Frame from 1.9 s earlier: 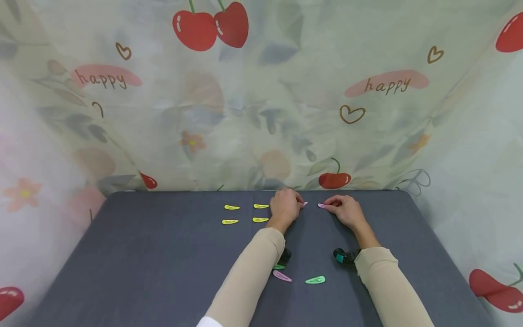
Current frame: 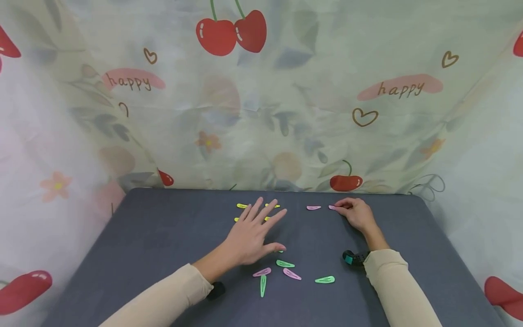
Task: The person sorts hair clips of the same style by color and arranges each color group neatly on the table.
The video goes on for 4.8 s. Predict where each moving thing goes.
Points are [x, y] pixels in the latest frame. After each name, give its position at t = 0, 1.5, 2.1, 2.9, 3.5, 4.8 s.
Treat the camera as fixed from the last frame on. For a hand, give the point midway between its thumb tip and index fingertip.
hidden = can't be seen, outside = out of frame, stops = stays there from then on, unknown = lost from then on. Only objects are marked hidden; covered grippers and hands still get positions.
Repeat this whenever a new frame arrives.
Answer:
pink hair clip: [262, 272] [267, 271] [266, 254] [289, 226] [313, 214] [316, 219]
left hand: [285, 226] [267, 267] [269, 252] [287, 223] [309, 213] [318, 204]

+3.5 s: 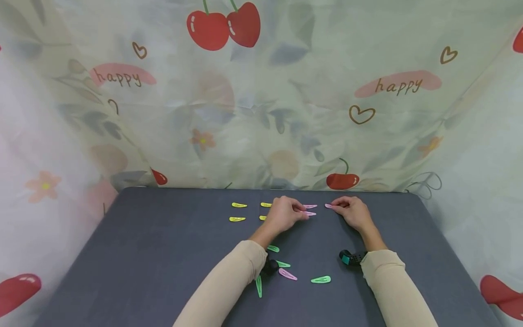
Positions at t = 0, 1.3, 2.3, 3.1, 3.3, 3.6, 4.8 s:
pink hair clip: [288, 273] [288, 273] [288, 273] [288, 273] [288, 273] [288, 274] [300, 260]
left hand: [305, 212] [314, 203] [302, 231] [288, 267] [287, 270] [285, 270] [295, 254]

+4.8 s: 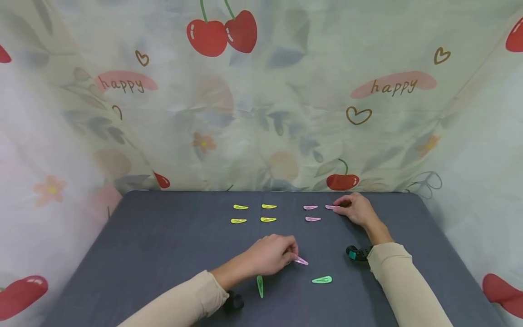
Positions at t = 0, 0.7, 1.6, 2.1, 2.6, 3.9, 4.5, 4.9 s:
pink hair clip: [300, 260] [316, 222] [337, 223] stops
left hand: [296, 254] [311, 220] [331, 221] [332, 220] [327, 204] [283, 223] [276, 238] [274, 244]
right hand: [332, 206] [331, 205] [332, 205] [332, 204] [331, 203] [314, 233] [312, 263] [315, 276]

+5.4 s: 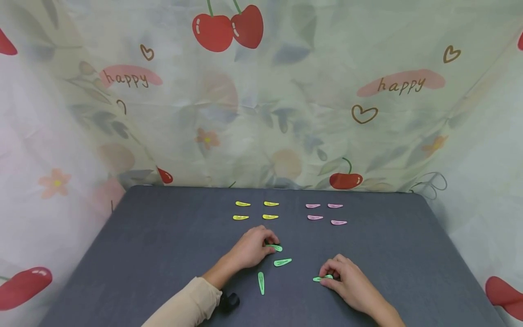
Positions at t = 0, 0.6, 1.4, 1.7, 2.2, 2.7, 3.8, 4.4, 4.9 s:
green hair clip: [275, 247] [274, 241] [263, 241] [245, 233] [239, 230] stops
green hair clip: [323, 278] [323, 278] [323, 278] [323, 278] [323, 277] [323, 278] [321, 263] [299, 239] [275, 230]
left hand: [277, 245] [273, 240] [261, 236] [242, 231] [238, 228] [237, 231] stops
right hand: [318, 275] [318, 276] [318, 276] [318, 276] [319, 277] [318, 275] [317, 260] [297, 236] [275, 228]

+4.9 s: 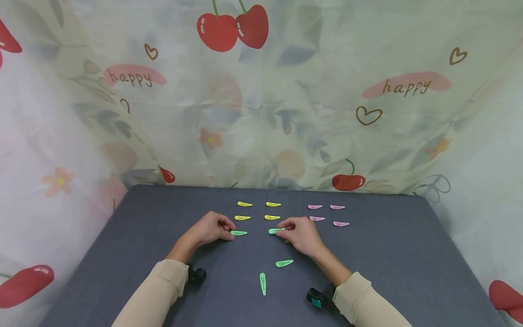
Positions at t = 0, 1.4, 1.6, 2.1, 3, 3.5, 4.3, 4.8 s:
green hair clip: [284, 263] [284, 263] [284, 263] [284, 263] [283, 266] [280, 263] [242, 251] [237, 249]
right hand: [277, 229] [271, 233] [273, 237] [283, 256] [289, 264] [284, 259] [247, 245] [242, 246]

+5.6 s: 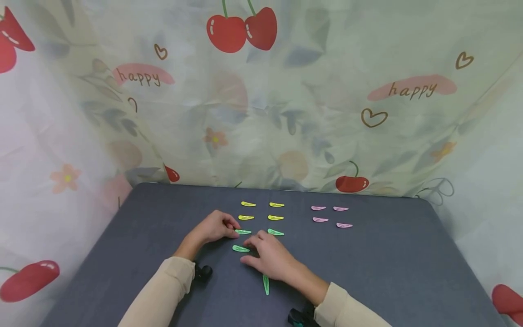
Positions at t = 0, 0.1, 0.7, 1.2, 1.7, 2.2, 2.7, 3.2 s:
green hair clip: [266, 284] [266, 284] [266, 284] [266, 283] [266, 285] [268, 278] [271, 251] [272, 253]
right hand: [243, 250] [243, 251] [257, 274] [264, 280] [269, 282] [274, 273] [276, 247] [276, 251]

